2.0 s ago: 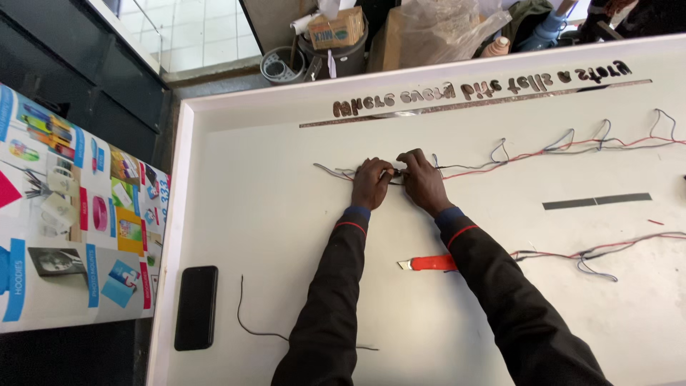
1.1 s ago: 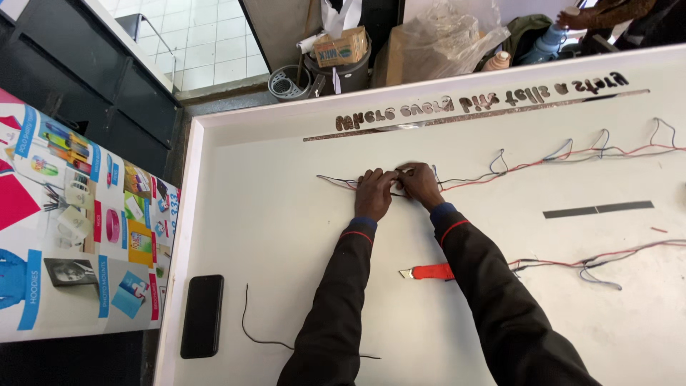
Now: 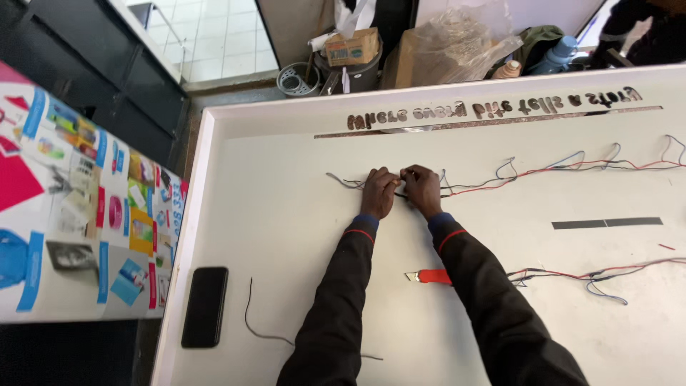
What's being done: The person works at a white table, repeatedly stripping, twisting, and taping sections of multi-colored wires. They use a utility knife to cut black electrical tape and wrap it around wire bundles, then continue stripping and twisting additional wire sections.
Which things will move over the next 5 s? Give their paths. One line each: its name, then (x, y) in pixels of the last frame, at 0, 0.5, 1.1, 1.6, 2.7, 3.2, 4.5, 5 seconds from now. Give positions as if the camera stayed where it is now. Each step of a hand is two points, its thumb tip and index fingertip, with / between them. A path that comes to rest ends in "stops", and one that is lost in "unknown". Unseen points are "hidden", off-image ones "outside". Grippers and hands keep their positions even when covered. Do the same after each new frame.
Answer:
left hand: (395, 180)/(401, 184) (398, 183)/(408, 177) (399, 189)/(397, 186) (393, 186)/(403, 179) (391, 183)/(391, 158) (391, 177)/(399, 172) (395, 173)/(397, 177) (390, 182)/(394, 161)
right hand: (403, 171)/(401, 173) (406, 174)/(401, 171) (409, 188)/(401, 181) (411, 184)/(406, 183) (403, 186)/(400, 183) (408, 181)/(404, 185) (397, 189)/(398, 179) (406, 186)/(404, 183)

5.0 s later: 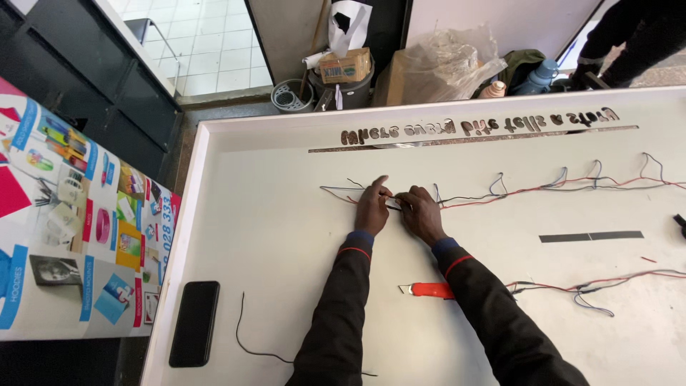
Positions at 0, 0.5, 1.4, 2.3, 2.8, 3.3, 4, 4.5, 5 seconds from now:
long multi-colored wire harness: (538, 188) (537, 186) (538, 187) (540, 188) (542, 185) (552, 192) (568, 192) (547, 187) (547, 187)
black electrical tape piece: (394, 200) (395, 200) (392, 203) (397, 205) (408, 211) (408, 211) hidden hidden hidden
left hand: (384, 197)/(388, 176) (388, 197)/(394, 195) (389, 203)/(387, 195) (394, 200)/(393, 203) (392, 190)/(390, 192) (394, 189)/(393, 187) (419, 203)/(425, 200) (532, 237)/(517, 224) (526, 237)/(515, 228)
right hand: (399, 200)/(398, 198) (398, 198)/(394, 203) (396, 205)/(393, 203) (402, 203)/(401, 202) (429, 214)/(445, 187) (450, 255)/(453, 234) (537, 272)/(530, 263) (617, 227)/(621, 223) (638, 233)/(640, 232)

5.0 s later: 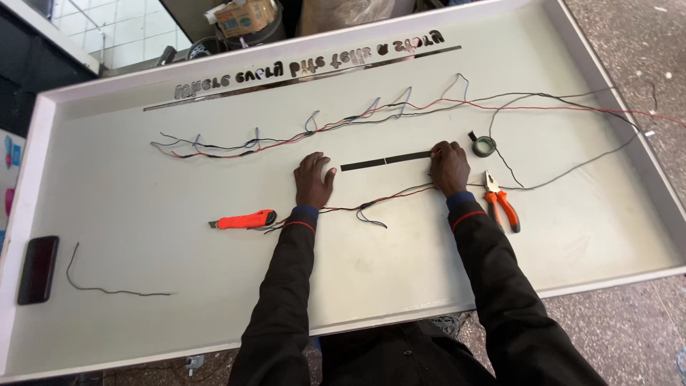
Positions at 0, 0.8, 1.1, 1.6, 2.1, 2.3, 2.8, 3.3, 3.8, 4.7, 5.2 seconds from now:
long multi-colored wire harness: (350, 119) (350, 119) (350, 119) (350, 119) (350, 119) (350, 119) (350, 119) (350, 119) (335, 109) (351, 121) (352, 120)
black electrical tape strip: (408, 157) (408, 158) (408, 157) (409, 156) (391, 162) (373, 172) (319, 180) (238, 180) (159, 159) (177, 166) (182, 160)
left hand: (335, 169)/(328, 161) (334, 168)/(328, 161) (333, 168)/(328, 161) (335, 172)/(331, 165) (378, 186)/(380, 174) (373, 184)/(372, 178) (317, 182)/(318, 182) (239, 169)/(237, 169) (164, 139)/(170, 137) (177, 147)/(179, 137) (168, 141)/(172, 144)
right hand: (433, 154)/(435, 153) (434, 154)/(435, 154) (435, 155)/(435, 155) (435, 149)/(436, 151) (395, 166)/(391, 169) (378, 172)/(377, 173) (325, 178)/(321, 178) (235, 176)/(238, 172) (175, 161)/(178, 159) (178, 154)/(181, 159) (181, 142)/(182, 144)

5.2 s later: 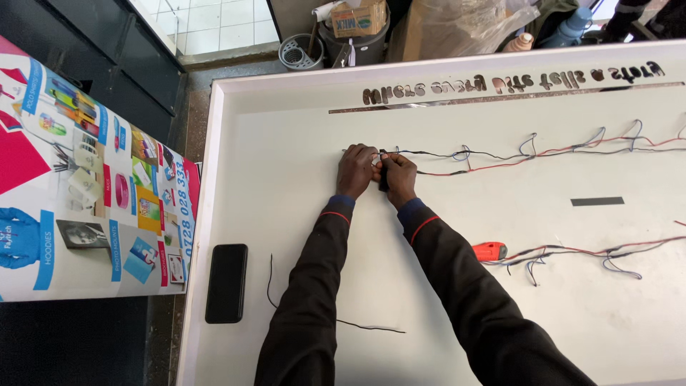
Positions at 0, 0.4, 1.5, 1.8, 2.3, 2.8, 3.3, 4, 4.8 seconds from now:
black electrical tape strip: (383, 174) (382, 176) (384, 152) (384, 148) (386, 143) (385, 143) (381, 155) (381, 146) (379, 146)
left hand: (376, 153)/(376, 155) (373, 152)/(374, 139) (377, 153)/(380, 156) (374, 161)/(375, 165) (373, 163)/(381, 157) (372, 167)/(381, 157) (372, 153)/(377, 151) stops
right hand: (382, 154)/(379, 156) (377, 154)/(375, 156) (388, 147)/(380, 143) (389, 145)/(384, 142) (391, 141)/(385, 142) (393, 161)/(388, 130) (387, 156)/(378, 143) (384, 142)/(382, 143) (394, 159)/(383, 137)

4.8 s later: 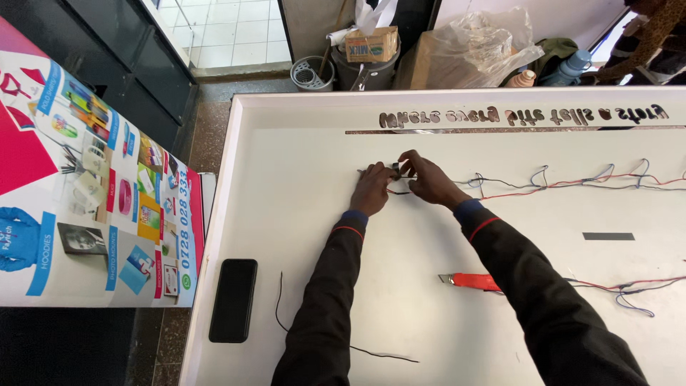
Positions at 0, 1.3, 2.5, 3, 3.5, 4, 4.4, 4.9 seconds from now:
black electrical tape strip: (396, 169) (400, 173) (402, 176) (401, 174) (404, 181) (396, 186) (397, 175) (399, 169)
left hand: (390, 179)/(395, 176) (391, 182)/(395, 181) (393, 180)/(397, 184) (398, 182)/(397, 180) (397, 183)/(394, 186) (392, 181)/(395, 184) (389, 185)/(392, 189) (392, 183)/(396, 177)
right hand: (410, 183)/(401, 160) (399, 172)/(398, 167) (409, 173)/(403, 170) (402, 173)/(400, 175) (405, 186)/(410, 164) (401, 194)/(398, 185) (399, 174)/(396, 177) (401, 173)/(398, 173)

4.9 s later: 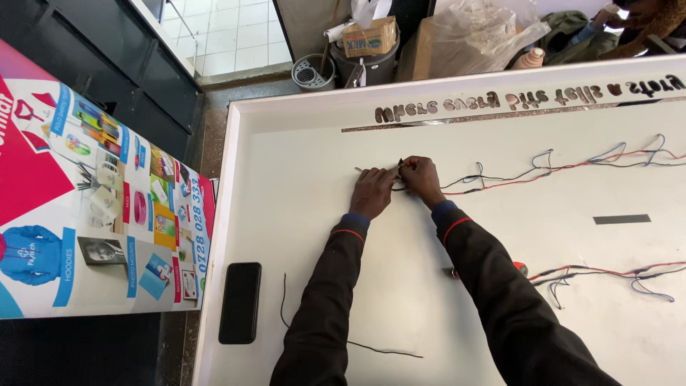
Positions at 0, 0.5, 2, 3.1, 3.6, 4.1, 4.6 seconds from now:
black electrical tape strip: (401, 165) (398, 174) (393, 180) (387, 175) (388, 180) (394, 181) (388, 181)
left hand: (393, 180)/(397, 173) (395, 182)/(394, 177) (391, 185)/(391, 180) (384, 171)/(387, 173) (379, 178)/(384, 156) (388, 180)/(398, 173) (387, 177)/(390, 179)
right hand: (402, 169)/(400, 168) (400, 180)/(398, 165) (402, 177)/(398, 175) (396, 182)/(392, 174) (392, 179)/(394, 179) (397, 175)/(396, 182) (390, 187)/(389, 185)

